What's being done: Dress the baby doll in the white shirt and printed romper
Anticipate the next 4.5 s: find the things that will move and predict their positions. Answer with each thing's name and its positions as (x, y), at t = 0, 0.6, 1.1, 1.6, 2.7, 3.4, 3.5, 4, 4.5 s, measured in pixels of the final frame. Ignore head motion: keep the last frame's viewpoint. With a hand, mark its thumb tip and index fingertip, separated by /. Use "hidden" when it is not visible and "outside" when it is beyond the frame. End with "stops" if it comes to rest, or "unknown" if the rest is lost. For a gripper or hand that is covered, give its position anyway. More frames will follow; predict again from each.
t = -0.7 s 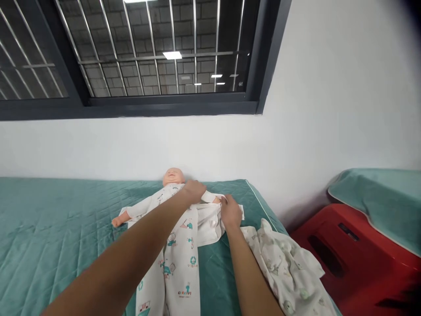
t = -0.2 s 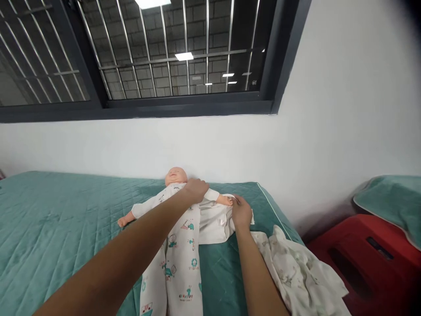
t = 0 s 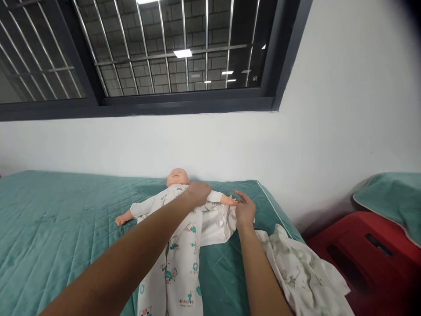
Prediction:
baby doll: (172, 195) (184, 199) stops
white pants with teal print: (176, 261) (175, 250) (176, 245) (178, 242) (173, 252) (175, 267) (175, 272) stops
left hand: (204, 197)/(207, 193) (155, 197)/(155, 203) (159, 190)/(163, 196) (172, 184)/(176, 188) (172, 203)/(177, 199) (162, 211)/(161, 219) (158, 219)/(157, 225) (158, 228)/(157, 225) (156, 231)/(159, 222)
right hand: (239, 201)/(235, 191) (202, 199)/(202, 204) (199, 198)/(200, 207) (199, 199)/(199, 202) (179, 210)/(184, 194) (186, 215)/(190, 217) (186, 215)/(192, 218) (191, 226)/(197, 229) (190, 237)/(196, 234)

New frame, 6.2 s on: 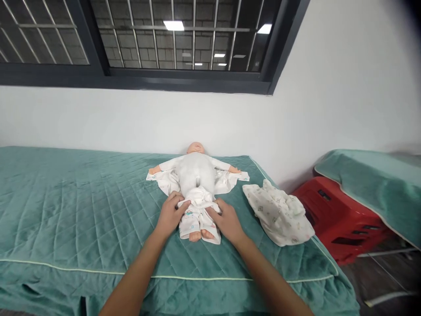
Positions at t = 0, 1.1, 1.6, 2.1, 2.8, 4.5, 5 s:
baby doll: (195, 169) (195, 169) (195, 169) (195, 169) (195, 169) (124, 166) (114, 168)
white pants with teal print: (199, 214) (199, 234) (187, 229) (186, 205) (154, 180) (172, 218) (172, 218)
left hand: (189, 201)/(186, 208) (179, 253)/(181, 239) (151, 197)/(151, 201) (130, 141)/(122, 153) (119, 111)/(118, 136) (106, 163)/(116, 173) (93, 166)/(95, 167)
right hand: (208, 207)/(212, 211) (200, 259)/(210, 243) (184, 217)/(222, 217) (223, 168)/(256, 171) (122, 168)/(140, 176) (125, 144)/(129, 145) (159, 153)/(166, 159)

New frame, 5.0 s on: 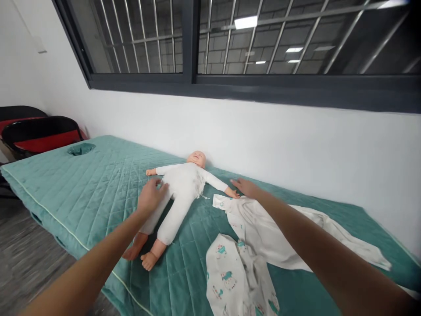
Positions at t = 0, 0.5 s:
white pants with teal print: (238, 279) (246, 303)
plain white baby shirt: (280, 235) (295, 251)
left hand: (169, 185)/(169, 184) (250, 292)/(272, 284)
right hand: (229, 179)/(234, 187) (300, 232)/(295, 230)

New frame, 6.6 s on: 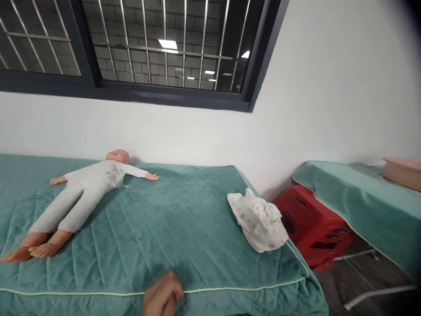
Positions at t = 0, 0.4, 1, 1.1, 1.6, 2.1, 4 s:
cream printed baby shirt: (258, 221) (254, 222) (191, 220) (191, 221) (163, 228) (156, 256) (176, 241)
cream printed baby pants: hidden hidden hidden hidden (201, 210) (192, 230) (317, 221)
left hand: (178, 280)/(183, 289) (174, 207)/(174, 203) (170, 210)/(172, 196) (174, 212)/(173, 199) unknown

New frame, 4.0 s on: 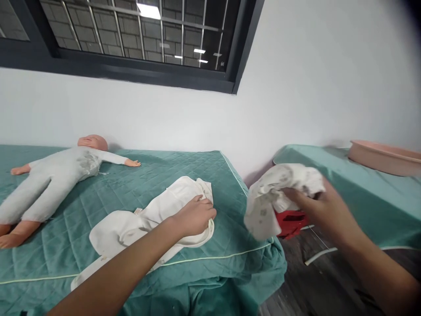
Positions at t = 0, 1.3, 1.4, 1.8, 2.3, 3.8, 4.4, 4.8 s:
cream printed baby shirt: (151, 221) (127, 204) (129, 205) (139, 209) (128, 198) (166, 203) (167, 209) (169, 196)
cream printed baby pants: (280, 193) (239, 201) (240, 199) (236, 193) stops
left hand: (205, 218)/(212, 221) (123, 141)/(130, 137) (124, 141)/(130, 138) (141, 153)/(147, 149) (135, 141)/(140, 142) (125, 163)/(124, 166) (159, 189)/(158, 185) (164, 178)/(157, 168)
right hand: (280, 188)/(285, 175) (232, 205)/(219, 199) (234, 204)/(221, 201) (216, 206)/(207, 199) (164, 145)/(159, 144) (209, 164)/(210, 166) (177, 188)/(180, 186) (181, 177)/(183, 167)

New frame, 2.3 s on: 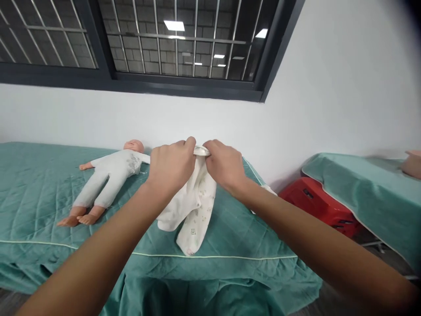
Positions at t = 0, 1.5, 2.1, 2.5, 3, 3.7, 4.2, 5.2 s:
cream printed baby shirt: (193, 197) (211, 204) (199, 211) (201, 201) (200, 194) (200, 196) (202, 193) (201, 191)
left hand: (190, 152)/(190, 153) (173, 169)/(170, 170) (191, 191)/(189, 187) (194, 182)/(188, 173) (195, 175)/(189, 168) (195, 174)/(189, 170) (195, 174)/(190, 168) (193, 175)/(187, 169)
right hand: (208, 155)/(202, 154) (243, 173)/(242, 175) (206, 192)/(208, 190) (209, 182)/(210, 172) (207, 176)/(212, 169) (206, 177)/(212, 171) (211, 174)/(215, 168) (208, 177)/(211, 170)

